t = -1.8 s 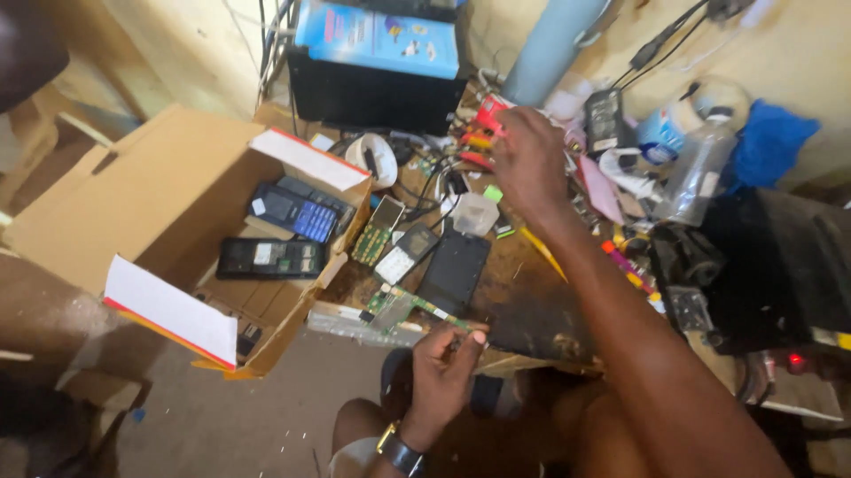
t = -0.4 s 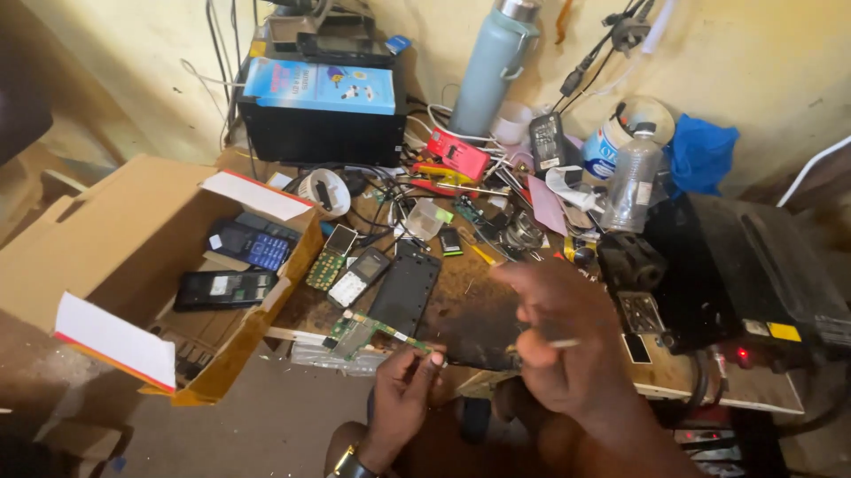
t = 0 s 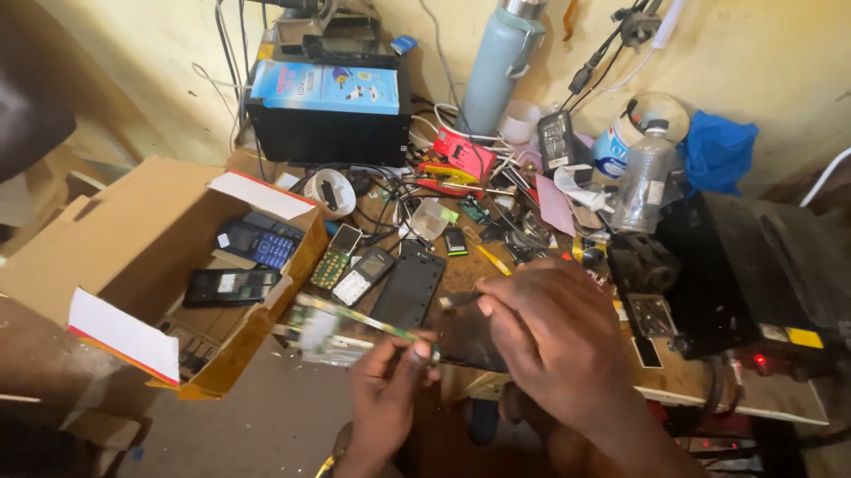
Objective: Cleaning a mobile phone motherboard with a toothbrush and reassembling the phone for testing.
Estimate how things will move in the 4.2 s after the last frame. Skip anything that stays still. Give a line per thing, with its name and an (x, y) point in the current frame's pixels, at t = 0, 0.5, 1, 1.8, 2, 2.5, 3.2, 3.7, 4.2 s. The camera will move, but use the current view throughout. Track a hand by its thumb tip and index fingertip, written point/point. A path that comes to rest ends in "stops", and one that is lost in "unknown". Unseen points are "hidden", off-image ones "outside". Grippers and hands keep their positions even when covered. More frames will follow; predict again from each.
green phone motherboard: (348, 319) (344, 313) (337, 310) (323, 311) (315, 309) (298, 308) (305, 316) (306, 308) (324, 338)
black charging cable: (460, 300) (460, 349) (447, 357) (451, 352) (450, 351) (449, 351) (455, 353) (454, 351) (468, 349)
left hand: (422, 346)/(433, 344) (409, 344)/(430, 341) (408, 338)/(414, 346) (411, 339)/(414, 344) (413, 337)/(413, 343) (425, 336)/(425, 340) (435, 345)/(433, 345) (438, 340)/(438, 343) (447, 354)/(448, 357)
right hand: (489, 301)/(485, 290) (481, 357)/(476, 337) (465, 368)/(470, 355) (459, 350)/(469, 347) (457, 350)/(470, 348) (461, 348)/(471, 349) (461, 352)/(475, 350) (464, 355)/(475, 344) (459, 364)/(464, 338)

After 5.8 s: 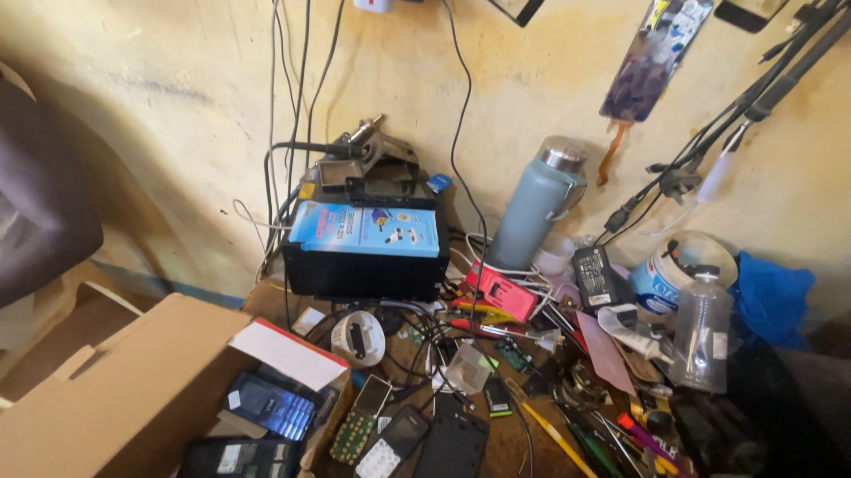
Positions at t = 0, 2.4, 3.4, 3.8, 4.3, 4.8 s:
black charging cable: hidden (480, 299) outside outside outside outside

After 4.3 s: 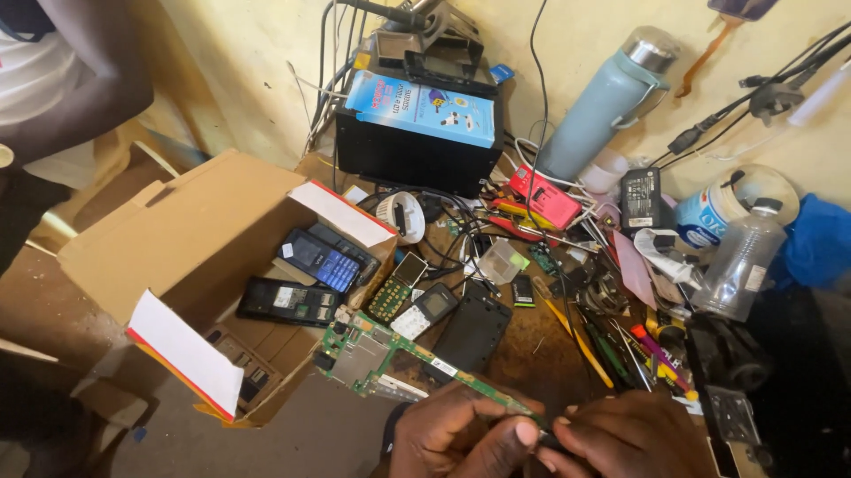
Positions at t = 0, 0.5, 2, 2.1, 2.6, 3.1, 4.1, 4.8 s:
green phone motherboard: (399, 356) (292, 314) (475, 320) stops
black charging cable: (551, 438) (603, 403) (546, 384) (551, 380) (575, 362) (543, 92) (532, 24) (538, 7)
left hand: (533, 419)/(537, 405) (418, 358)/(421, 357) (467, 399)/(460, 381) (469, 395)/(462, 383) (483, 386)/(478, 390) (494, 420)/(492, 417) (442, 356)/(445, 371) (454, 366)/(454, 375)
right hand: (544, 447)/(563, 428) (596, 418)/(611, 422) (547, 399)/(544, 382) (549, 397)/(543, 374) (578, 367)/(563, 347) (556, 137)/(549, 135) (481, 76)/(456, 70) (500, 67)/(492, 71)

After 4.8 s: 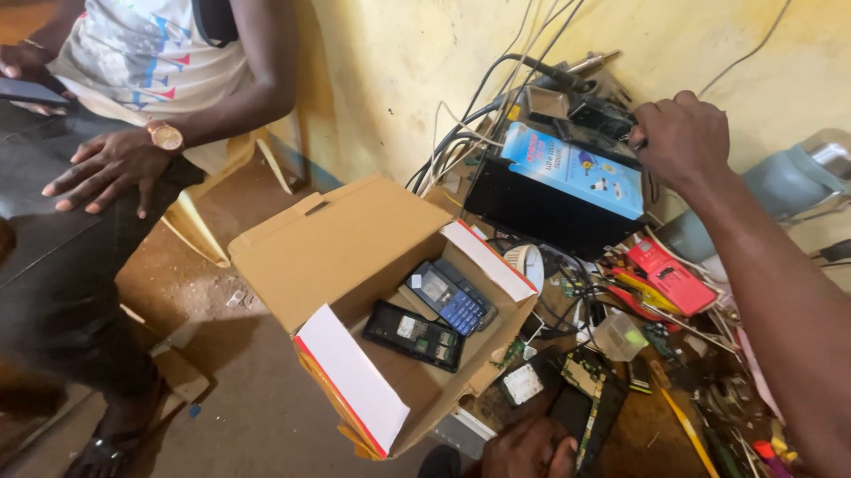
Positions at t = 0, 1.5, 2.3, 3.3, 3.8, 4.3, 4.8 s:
black charging cable: (707, 88) (734, 231) outside (651, 470) (641, 298) (636, 307) (640, 345)
black touchscreen smartphone: (605, 122) (602, 476) (589, 472) (586, 451) (567, 435) (567, 411) (588, 412)
left hand: (571, 439)/(566, 447) outside/(586, 454) (566, 455)/(580, 446) (565, 457)/(576, 434) (550, 443)/(544, 405) (547, 427)/(547, 390) (552, 435)/(549, 393)
right hand: (647, 136)/(637, 139) outside/(701, 467) outside outside/(674, 469) outside/(742, 460) outside/(598, 422) (608, 434)/(593, 429)

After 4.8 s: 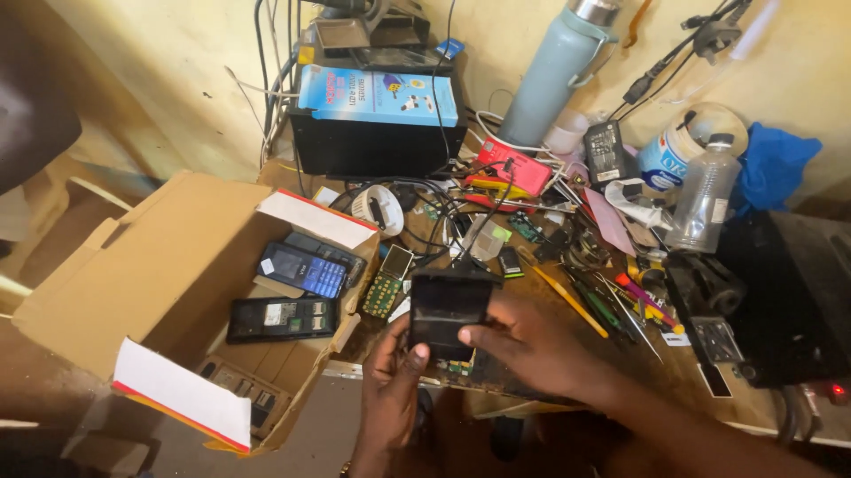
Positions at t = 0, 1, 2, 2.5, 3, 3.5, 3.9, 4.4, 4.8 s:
black charging cable: (476, 239) (534, 214) (569, 222) (631, 297) (633, 247) (644, 270) (689, 385) (667, 386) (648, 362)
black touchscreen smartphone: (449, 316) (480, 283) (496, 274) (522, 309) (525, 268) (524, 290) (530, 343) (542, 346) (530, 332)
left hand: (426, 349)/(422, 314) (426, 352)/(446, 355) (431, 355)/(444, 323) stops
right hand: (463, 328)/(463, 327) (495, 308)/(497, 316) (501, 303)/(487, 283) (526, 310)/(502, 284) (519, 279)/(513, 254) (521, 293)/(505, 267) (527, 349)/(507, 298) (542, 327)/(519, 298) (544, 313)/(513, 293)

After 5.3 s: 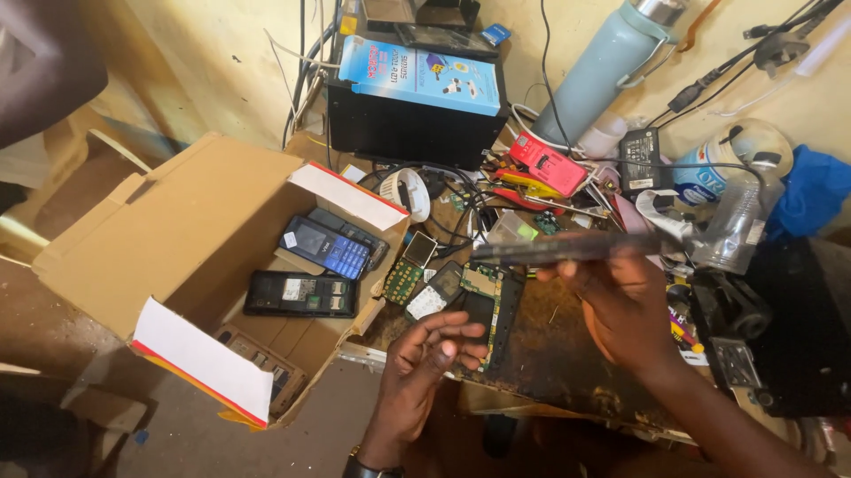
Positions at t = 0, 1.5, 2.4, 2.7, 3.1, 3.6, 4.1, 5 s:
black charging cable: (685, 240) (588, 217) (569, 232) (574, 234) (576, 238) (571, 239) (578, 242) (636, 83)
black touchscreen smartphone: (569, 248) (501, 261) (490, 280) (492, 279) (494, 281) (494, 283) (499, 282) (536, 125)
left hand: (453, 344)/(465, 316) (444, 334)/(443, 311) (451, 338)/(453, 314) (448, 338)/(454, 315) (448, 339)/(453, 327) (450, 340)/(456, 325) (453, 339)/(459, 316) (455, 340)/(463, 317)
right hand: (566, 270)/(559, 241) (504, 297)/(500, 289) (536, 285)/(554, 327) (552, 280)/(514, 299) (559, 280)/(518, 276) (552, 285)/(531, 286) (548, 299)/(526, 281) (574, 146)/(562, 122)

